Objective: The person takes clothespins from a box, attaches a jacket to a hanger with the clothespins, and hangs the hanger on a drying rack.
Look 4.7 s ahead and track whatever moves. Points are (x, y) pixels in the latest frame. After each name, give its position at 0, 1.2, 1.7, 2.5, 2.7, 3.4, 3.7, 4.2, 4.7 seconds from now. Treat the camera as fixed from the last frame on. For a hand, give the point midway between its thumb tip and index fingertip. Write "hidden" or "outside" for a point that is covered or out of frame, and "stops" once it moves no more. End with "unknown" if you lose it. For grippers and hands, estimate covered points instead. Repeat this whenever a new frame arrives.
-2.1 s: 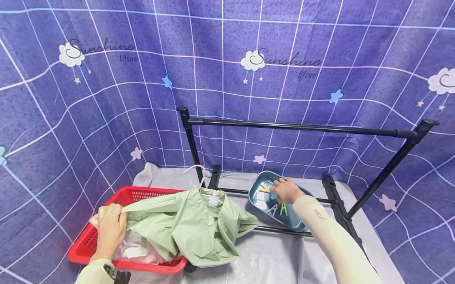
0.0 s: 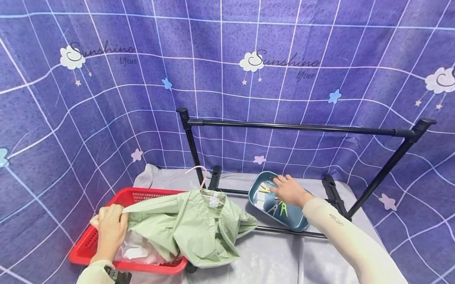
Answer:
light blue clothespin: (274, 193) (273, 192) (269, 190) (263, 190) (262, 190) (254, 192) (253, 191) (249, 194) (242, 196)
right hand: (270, 194) (267, 191) (265, 191) (261, 191) (260, 191) (254, 194) (253, 194) (249, 196) (242, 199)

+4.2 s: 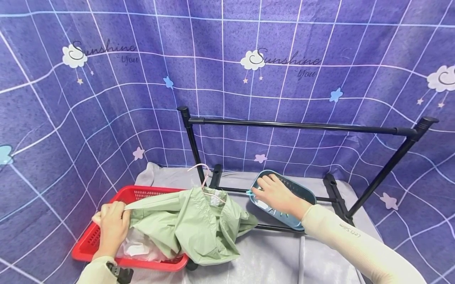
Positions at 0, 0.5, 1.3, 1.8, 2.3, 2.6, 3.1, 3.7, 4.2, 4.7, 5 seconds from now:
light blue clothespin: (250, 192) (243, 194) (235, 198) (228, 200) (221, 202) (218, 201) (213, 200) (204, 198) (197, 198) (194, 197) (192, 198)
right hand: (249, 194) (242, 197) (234, 200) (228, 202) (221, 202) (217, 202) (212, 199) (204, 197) (198, 198) (195, 197) (193, 197)

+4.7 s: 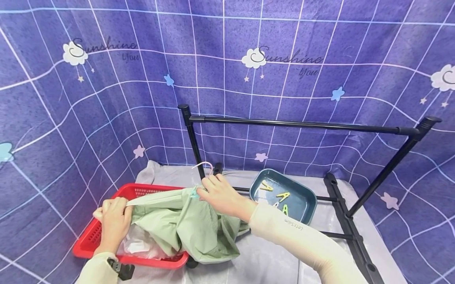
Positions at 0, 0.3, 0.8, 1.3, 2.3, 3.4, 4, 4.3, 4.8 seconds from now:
light blue clothespin: (194, 196) (192, 197) (186, 198) (181, 198) (176, 196) stops
right hand: (196, 195) (193, 196) (189, 197) (185, 197) (180, 193) (175, 194) stops

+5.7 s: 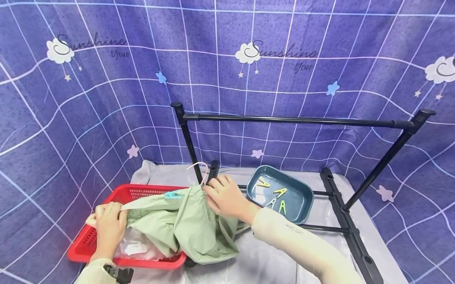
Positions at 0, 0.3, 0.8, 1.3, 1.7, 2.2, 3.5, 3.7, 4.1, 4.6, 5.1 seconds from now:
right hand: (202, 191) (209, 190) (219, 190) (230, 188) (239, 188) (246, 188) (266, 188) (267, 190) (270, 191) (272, 191) (275, 193)

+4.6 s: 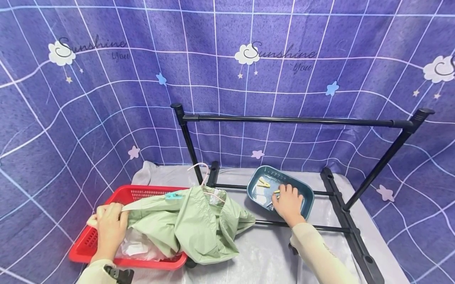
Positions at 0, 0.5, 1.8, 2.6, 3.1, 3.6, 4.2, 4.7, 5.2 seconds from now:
right hand: (272, 191) (275, 193) (281, 202) (282, 204) stops

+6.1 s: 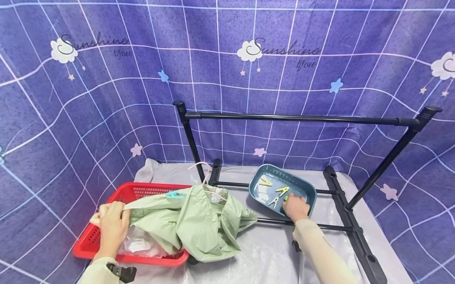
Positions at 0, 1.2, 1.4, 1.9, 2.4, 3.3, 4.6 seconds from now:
green clothespin: (287, 198) (286, 197) (286, 197) (284, 193) (284, 193) stops

